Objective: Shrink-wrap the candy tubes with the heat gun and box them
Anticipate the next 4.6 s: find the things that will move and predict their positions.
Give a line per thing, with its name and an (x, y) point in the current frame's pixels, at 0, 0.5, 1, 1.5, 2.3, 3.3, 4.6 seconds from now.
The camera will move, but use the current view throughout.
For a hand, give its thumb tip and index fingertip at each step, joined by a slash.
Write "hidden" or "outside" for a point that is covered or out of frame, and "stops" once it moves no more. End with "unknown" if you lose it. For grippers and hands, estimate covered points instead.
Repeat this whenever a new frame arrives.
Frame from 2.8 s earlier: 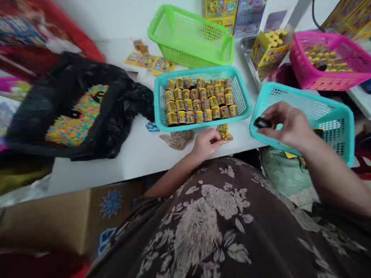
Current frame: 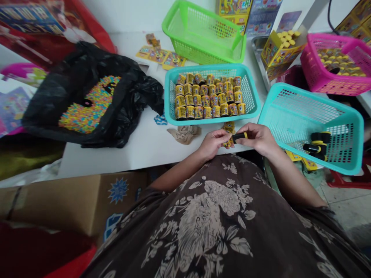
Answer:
black candy tube with yellow cap: (240, 136) (239, 135) (238, 136) (236, 136) (232, 136) (230, 137) (230, 144)
left hand: (234, 136)/(228, 140) (234, 133)/(230, 137) (232, 130)/(226, 138) (231, 132)/(228, 139) (233, 133)/(227, 138) (230, 132)/(229, 134) (240, 147)/(235, 139)
right hand: (234, 142)/(237, 136) (233, 139)/(237, 135) (231, 139)/(236, 137) (228, 142)/(233, 136) (231, 139)/(229, 133) (230, 138)/(230, 133) (229, 152)/(232, 146)

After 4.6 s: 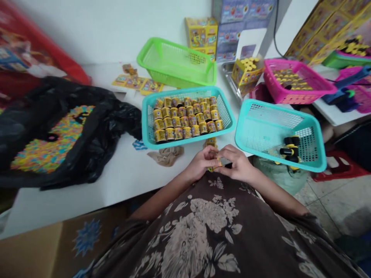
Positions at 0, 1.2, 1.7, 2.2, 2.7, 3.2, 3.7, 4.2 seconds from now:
black candy tube with yellow cap: (214, 160) (201, 97) hidden hidden hidden hidden hidden hidden
yellow printed shrink sleeve: (213, 161) (201, 97) hidden hidden hidden hidden hidden hidden
yellow printed shrink sleeve: hidden hidden (210, 146) (212, 146) (215, 147) (216, 147) (217, 153) (219, 159)
left hand: (223, 162)/(218, 153) (215, 152)/(215, 154) (209, 149)/(208, 150) (210, 149)/(211, 152) (217, 151)/(212, 151) (217, 150)/(213, 154) (216, 148)/(214, 151) (221, 157)/(216, 160)
right hand: (214, 168)/(216, 162) (195, 97)/(197, 98) (211, 144)/(212, 148) (215, 146)/(212, 143) (215, 145)/(220, 150) (216, 148)/(220, 150) (212, 156)/(217, 156) (259, 143)/(259, 145)

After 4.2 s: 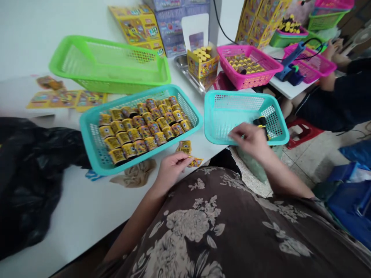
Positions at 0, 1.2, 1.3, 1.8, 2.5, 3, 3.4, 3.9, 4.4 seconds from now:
black candy tube with yellow cap: (258, 122) (238, 121) (234, 119) (203, 156) (198, 152) (197, 155) (197, 163) (198, 163) (197, 160)
yellow printed shrink sleeve: (194, 161) (195, 156) (196, 158) (188, 159) (187, 158) (186, 160) (185, 161) (189, 161) (188, 165)
left hand: (195, 159)/(192, 164) (198, 159)/(193, 159) (199, 159)/(195, 159) (196, 162)/(193, 162) (192, 159)/(188, 162) (195, 161)/(190, 162) (193, 160)/(187, 165) (192, 162)/(187, 166) (194, 167)/(189, 167)
right hand: (228, 134)/(229, 136) (237, 129)/(238, 123) (230, 129)/(233, 122) (200, 164)/(198, 157) (193, 165)/(198, 149) (191, 164)/(198, 153) (192, 171)/(198, 162) (193, 171)/(198, 163) (191, 166)/(197, 158)

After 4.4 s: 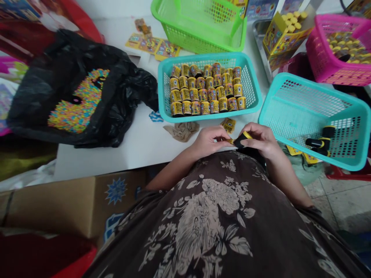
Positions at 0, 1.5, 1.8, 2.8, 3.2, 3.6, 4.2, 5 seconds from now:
black candy tube with yellow cap: (242, 140) (234, 135) (233, 138) (234, 136) (240, 135) (238, 132) (235, 135) (235, 138)
yellow printed shrink sleeve: (230, 141) (230, 139) (231, 141) (231, 139) (236, 136) (235, 132) (233, 135) (234, 138)
left hand: (236, 145)/(230, 143) (234, 131)/(232, 130) (235, 132)/(231, 131) (237, 127)/(232, 132) (238, 131)/(232, 130) (234, 125)/(226, 131) (238, 130)/(232, 133) (236, 132)/(232, 135)
right hand: (237, 143)/(242, 139) (233, 138)/(230, 128) (234, 137)/(232, 134) (234, 139)/(236, 135) (233, 140)/(238, 127) (232, 138)/(235, 127) (231, 139)/(234, 127) (233, 139)/(236, 131)

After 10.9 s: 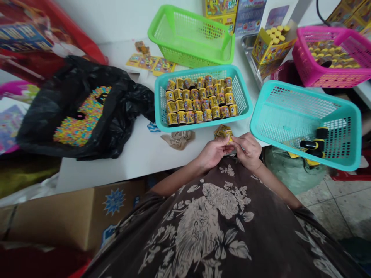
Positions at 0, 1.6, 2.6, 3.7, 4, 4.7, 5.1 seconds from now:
black candy tube with yellow cap: (228, 137) (347, 49) hidden hidden hidden hidden hidden
yellow printed shrink sleeve: (228, 136) (347, 49) hidden hidden hidden hidden hidden
black candy tube with yellow cap: (322, 134) (322, 134) (314, 123) outside outside (235, 144) (232, 144)
teal basket of unlabelled tubes: (306, 124) (306, 124) (306, 124) (299, 116) (303, 116) stops
left hand: (232, 136)/(230, 139) (230, 133)/(226, 139) (242, 150)/(242, 136) (255, 139)/(256, 133) (253, 145)/(254, 136) (230, 139)/(226, 134) (235, 146)/(233, 144)
right hand: (232, 143)/(227, 138) (339, 47)/(342, 45) (307, 128)/(306, 124) (348, 129)/(354, 124) (302, 129)/(309, 119) (228, 146)/(234, 141) (229, 150)/(232, 140)

